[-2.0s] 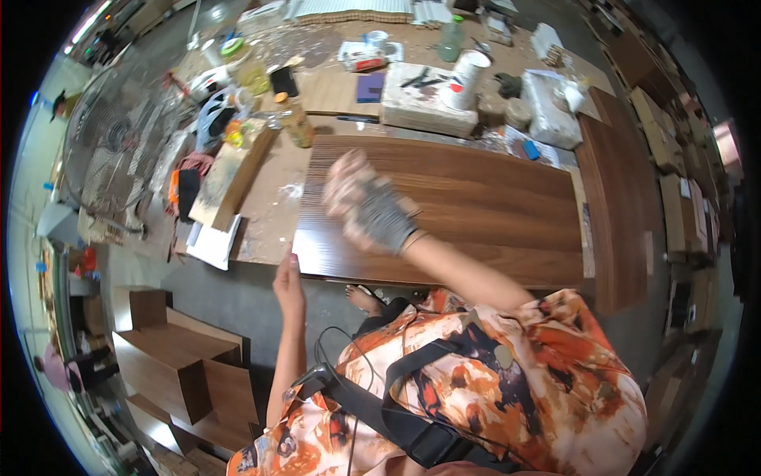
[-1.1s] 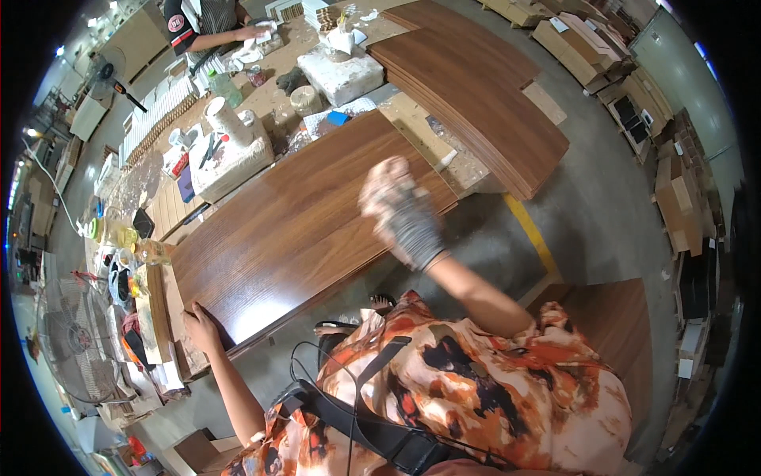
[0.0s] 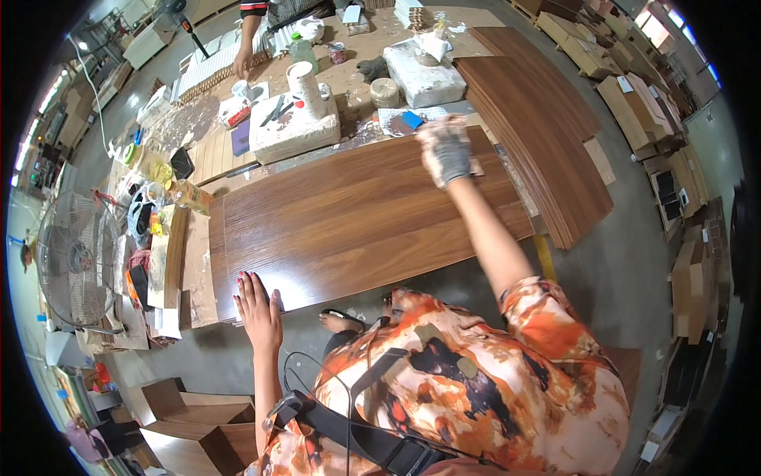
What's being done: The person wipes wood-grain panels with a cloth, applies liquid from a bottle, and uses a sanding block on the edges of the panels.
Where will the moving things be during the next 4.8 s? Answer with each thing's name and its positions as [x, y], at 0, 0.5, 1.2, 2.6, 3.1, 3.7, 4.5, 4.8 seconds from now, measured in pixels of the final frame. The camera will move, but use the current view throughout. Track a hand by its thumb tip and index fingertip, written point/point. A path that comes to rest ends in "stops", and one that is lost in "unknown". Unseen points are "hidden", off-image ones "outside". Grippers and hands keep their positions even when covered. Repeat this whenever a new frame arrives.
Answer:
pink patterned cloth: [445, 140] [447, 141] [289, 180] [477, 219] [462, 222] [407, 220] [459, 139] [443, 150]
left hand: [274, 293]/[250, 275] [266, 312]/[242, 293] [251, 325]/[260, 324] [265, 250]/[265, 239] unknown
right hand: [432, 145]/[430, 127] [426, 135]/[425, 131] [288, 182]/[277, 170] [455, 226]/[456, 210] [455, 232]/[460, 215] [406, 232]/[401, 217] [464, 121]/[468, 125] [439, 146]/[449, 126]

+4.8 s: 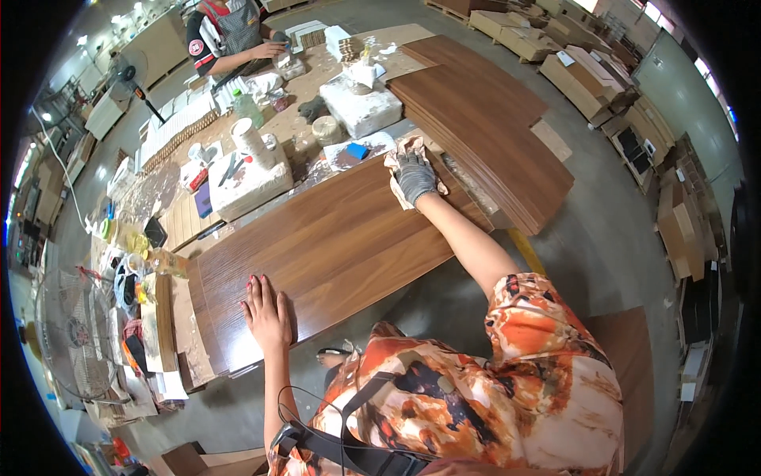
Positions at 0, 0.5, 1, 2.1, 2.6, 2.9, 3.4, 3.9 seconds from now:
pink patterned cloth: [410, 167] [359, 245] [456, 220] [438, 152] [492, 230] [499, 192] [429, 153] [240, 238]
left hand: [286, 289]/[267, 270] [284, 285]/[267, 267] [284, 284]/[268, 266] [290, 283]/[269, 263] [283, 283]/[261, 267] [279, 306]/[261, 285] [255, 368]/[236, 350] [249, 370]/[254, 364]
right hand: [406, 164]/[412, 142] [352, 267]/[345, 240] [432, 233]/[443, 210] [418, 153]/[431, 135] [502, 209]/[495, 211] [498, 180]/[496, 174] [416, 154]/[412, 144] [228, 245]/[221, 233]

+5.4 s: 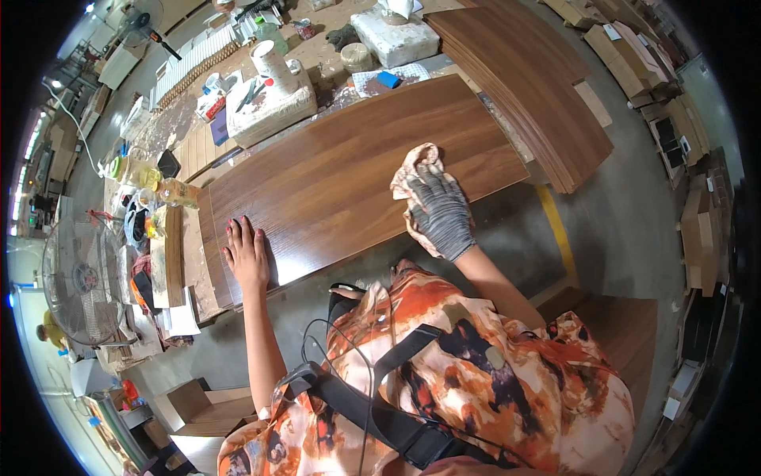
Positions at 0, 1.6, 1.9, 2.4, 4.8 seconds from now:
pink patterned cloth: [420, 182] [459, 92] [455, 94] [459, 93] [302, 139]
right hand: [417, 203]/[419, 175] [449, 77]/[453, 82] [445, 92]/[451, 100] [449, 84]/[456, 83] [301, 140]/[300, 140]

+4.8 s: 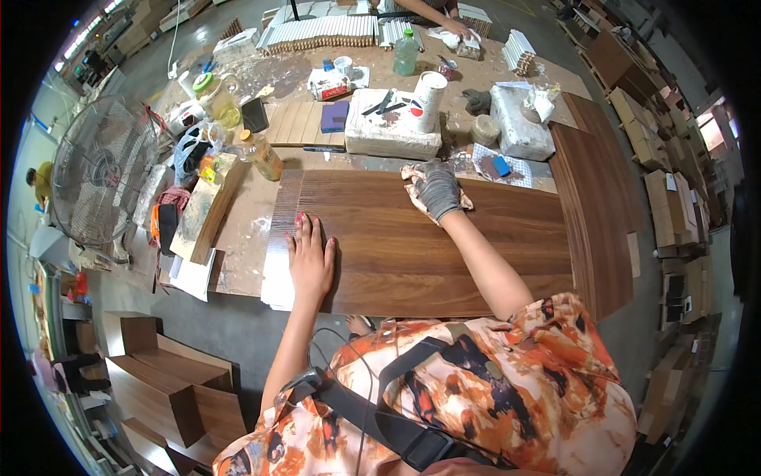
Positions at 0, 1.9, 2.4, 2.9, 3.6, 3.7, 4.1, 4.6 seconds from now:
pink patterned cloth: [426, 189] [527, 218] [539, 204] [414, 215] [457, 258] [457, 258] [454, 253] [366, 222]
blue sanding block: [501, 165] [501, 165] [501, 165] [501, 165] [502, 168] [502, 169] [493, 161] [403, 159]
left hand: [330, 241]/[313, 219] [343, 235]/[307, 218] [364, 210]/[343, 186] [377, 203]/[357, 180] [413, 245]/[412, 217] [413, 257]/[418, 229] [423, 288]/[428, 259] [375, 248]/[374, 221]
right hand: [408, 180]/[405, 178] [547, 219]/[548, 206] [527, 197]/[527, 190] [396, 229]/[393, 212] [488, 162]/[491, 156] [494, 162]/[504, 157] [489, 157]/[496, 155] [417, 154]/[401, 162]

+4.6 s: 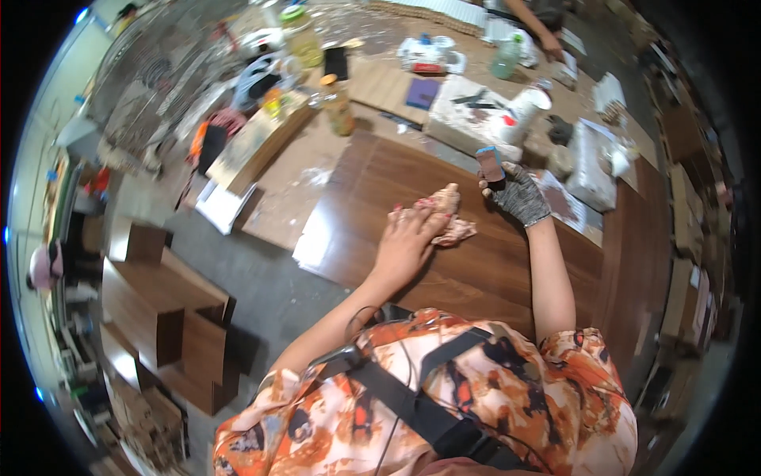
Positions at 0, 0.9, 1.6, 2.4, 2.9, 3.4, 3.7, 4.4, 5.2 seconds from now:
pink patterned cloth: [442, 218] [426, 228] [426, 228] [422, 230] [421, 219] [442, 217] stops
blue sanding block: [490, 164] [331, 244] [368, 162] [411, 129] [438, 183] [442, 176] [443, 180] [447, 189] [452, 190]
white Pepsi paper cup: [523, 115] [523, 115] [523, 115] [523, 115] [523, 115] [523, 115] [522, 112] [449, 157] [456, 157]
left hand: [431, 241]/[440, 214] [435, 238]/[443, 211] [432, 240]/[433, 222] [422, 240]/[420, 226] [432, 206]/[416, 181] [437, 191]/[427, 169] [444, 193]/[436, 169] [444, 203]/[440, 177] [448, 203]/[443, 180]
right hand: [504, 165]/[484, 165] [333, 260]/[324, 235] [369, 170]/[368, 155] [408, 136]/[410, 131] [446, 193]/[437, 176] [521, 116]/[531, 103] [530, 100]/[547, 85] [487, 150]/[487, 143] [527, 118]/[520, 115]

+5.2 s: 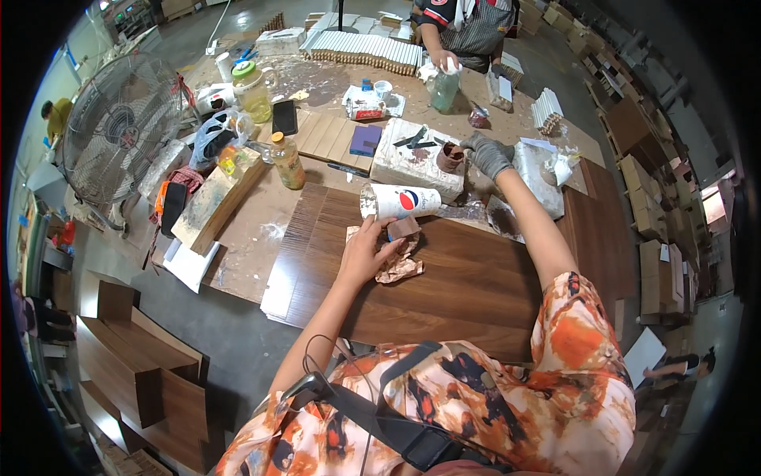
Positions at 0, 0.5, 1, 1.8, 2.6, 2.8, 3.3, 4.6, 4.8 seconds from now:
flat putty stick: [457, 149] [456, 150] [455, 150] [467, 202] [424, 237] [427, 232] [424, 232] [424, 231] [433, 231]
right hand: [468, 150]/[462, 147] [468, 153]/[463, 146] [467, 139]/[470, 138] [468, 191]/[462, 183] [431, 252]/[432, 243] [436, 248]/[436, 241] [442, 229]/[438, 229] [444, 230]/[439, 228] [447, 232]/[443, 231]

